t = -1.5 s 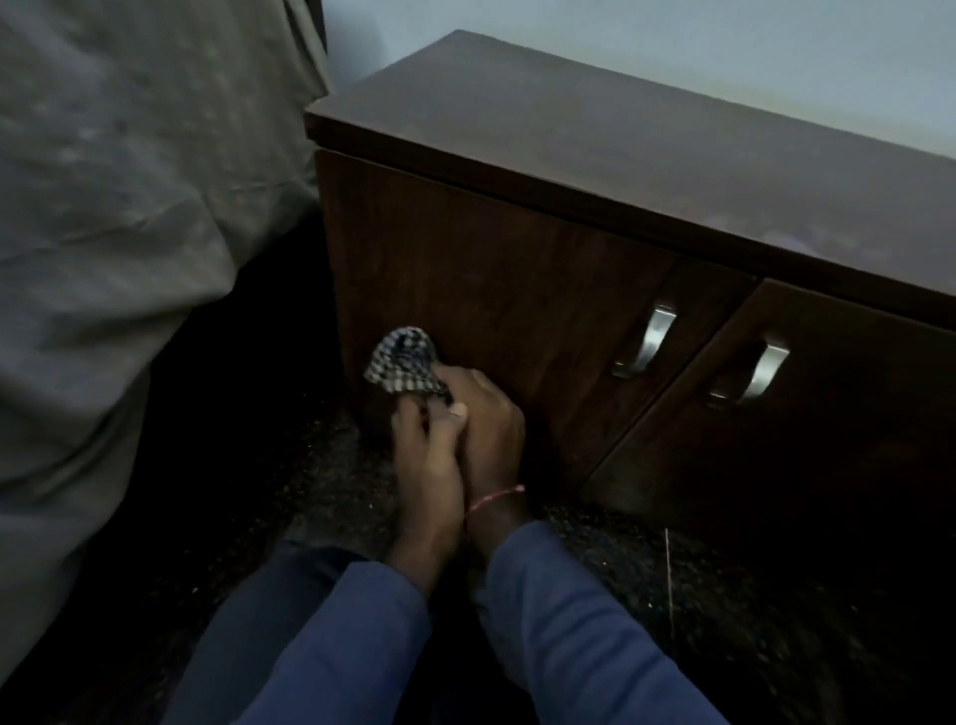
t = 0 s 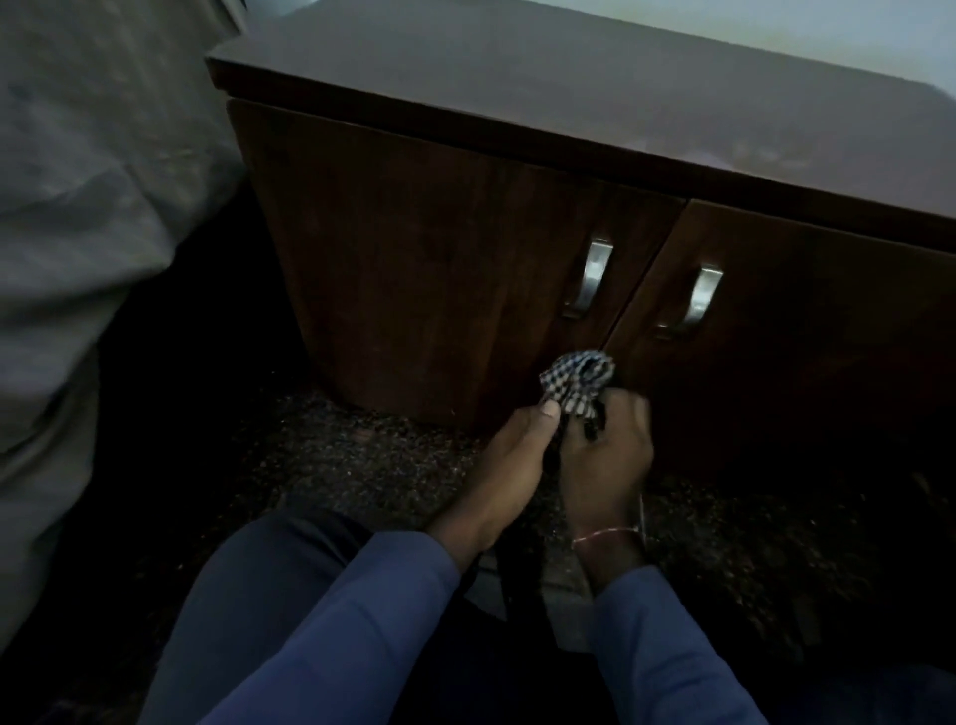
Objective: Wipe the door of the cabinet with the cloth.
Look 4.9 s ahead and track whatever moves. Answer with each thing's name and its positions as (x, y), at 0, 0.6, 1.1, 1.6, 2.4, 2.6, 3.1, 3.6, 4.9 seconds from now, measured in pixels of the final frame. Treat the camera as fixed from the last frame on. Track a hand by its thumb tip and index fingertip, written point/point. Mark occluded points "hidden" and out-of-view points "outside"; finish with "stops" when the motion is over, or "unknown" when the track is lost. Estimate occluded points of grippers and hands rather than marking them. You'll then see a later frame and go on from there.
black-and-white checkered cloth: (577, 383) (288, 324) (501, 412) (593, 463) (455, 402) (540, 420) (508, 417) (336, 340) (628, 379)
left hand: (556, 400)/(568, 416) (304, 328)/(337, 334) (521, 417)/(524, 414) (533, 416)/(534, 463) (451, 405)/(479, 404) (535, 442)/(559, 445) (491, 427)/(511, 427) (321, 346)/(308, 324) (650, 400)/(617, 337)
right hand: (578, 420)/(587, 406) (315, 344)/(323, 349) (518, 447)/(512, 436) (591, 466)/(606, 448) (445, 412)/(450, 420) (548, 450)/(548, 444) (494, 434)/(496, 430) (340, 370)/(336, 362) (610, 413)/(613, 402)

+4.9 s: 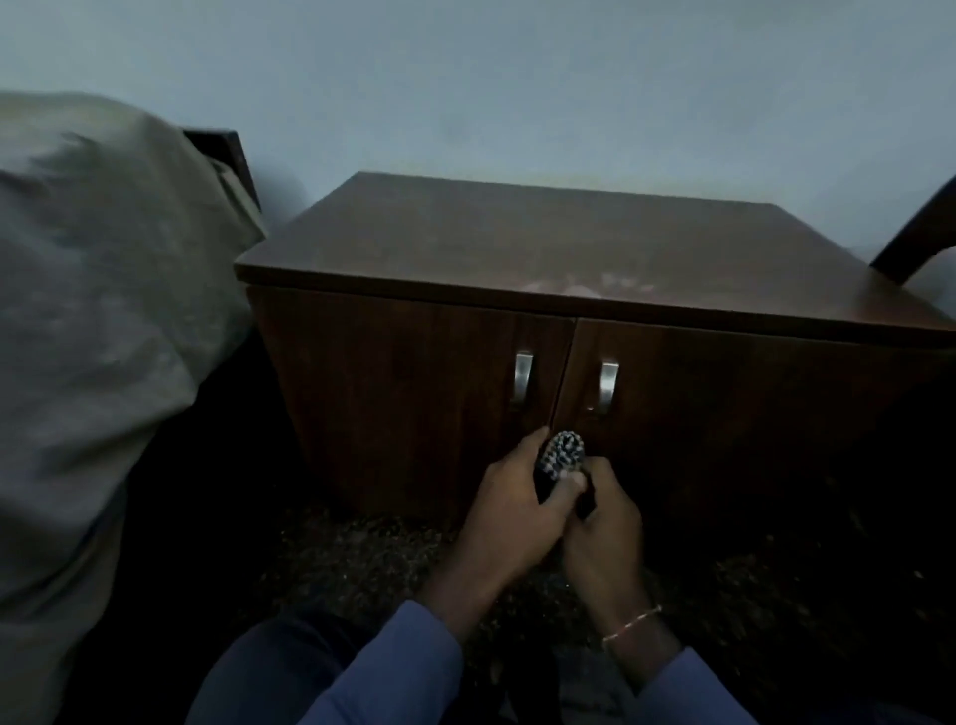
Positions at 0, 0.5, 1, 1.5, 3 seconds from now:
black-and-white checkered cloth: (562, 456) (561, 498) (524, 527) (477, 433) (482, 435)
left hand: (579, 471)/(551, 423) (516, 454)/(527, 426) (526, 486)/(530, 469) (474, 399)/(485, 395) (470, 433)/(468, 413)
right hand: (554, 487)/(550, 477) (596, 460)/(586, 466) (556, 453)/(551, 460) (542, 436)/(537, 427) (539, 425)/(537, 413)

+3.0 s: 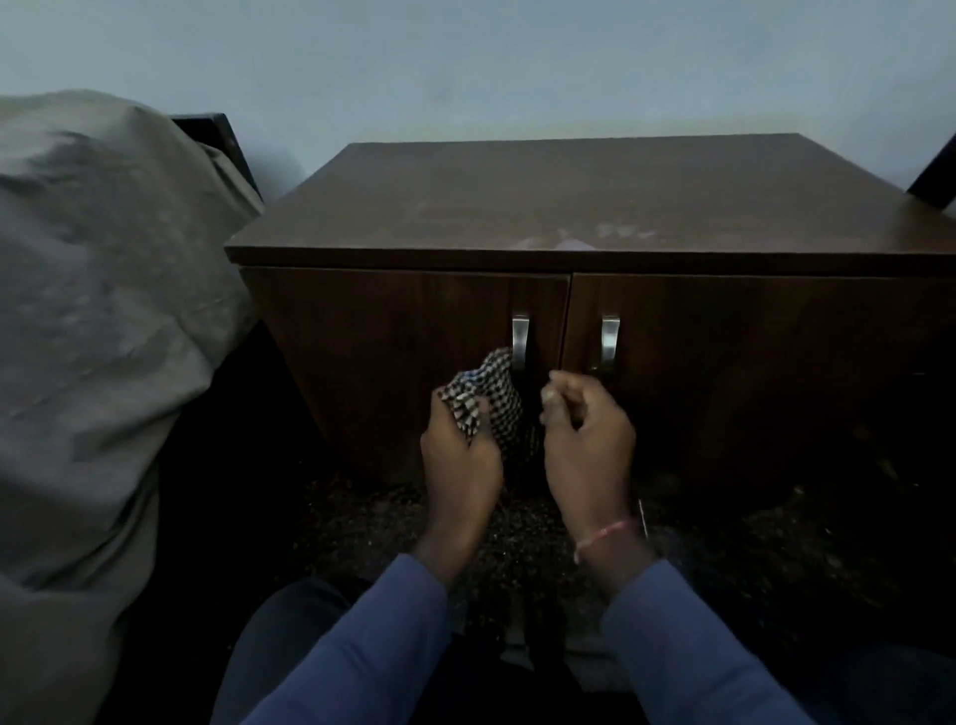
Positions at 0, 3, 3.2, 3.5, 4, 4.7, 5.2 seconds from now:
black-and-white checkered cloth: (487, 401) hidden hidden hidden hidden (669, 428) (662, 229)

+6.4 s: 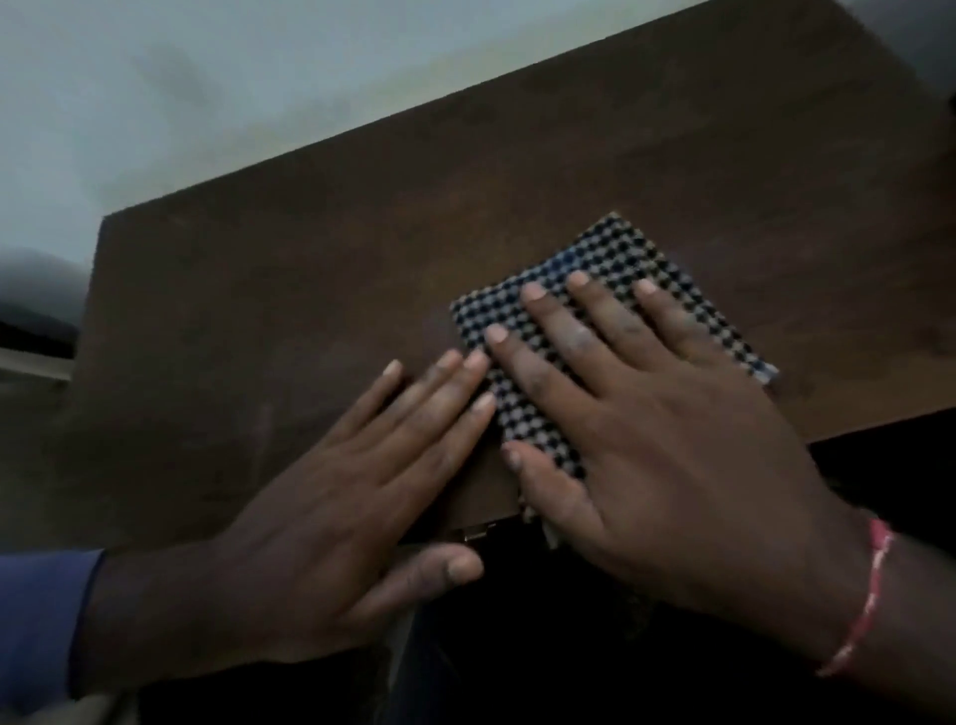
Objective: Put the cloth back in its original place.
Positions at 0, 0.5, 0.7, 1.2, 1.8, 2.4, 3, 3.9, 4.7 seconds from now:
black-and-white checkered cloth: (597, 351) (595, 353) (589, 349) outside (460, 388) (191, 626) hidden hidden hidden
left hand: (478, 529)/(481, 385) (496, 559)/(481, 390) (500, 564)/(478, 386) (488, 544)/(478, 389) (96, 581)/(129, 494) outside unknown
right hand: (512, 455)/(508, 342) (506, 440)/(506, 321) (504, 439)/(504, 321) (812, 295)/(892, 204) (367, 414)/(443, 330) outside/(165, 668) outside/(938, 581) unknown

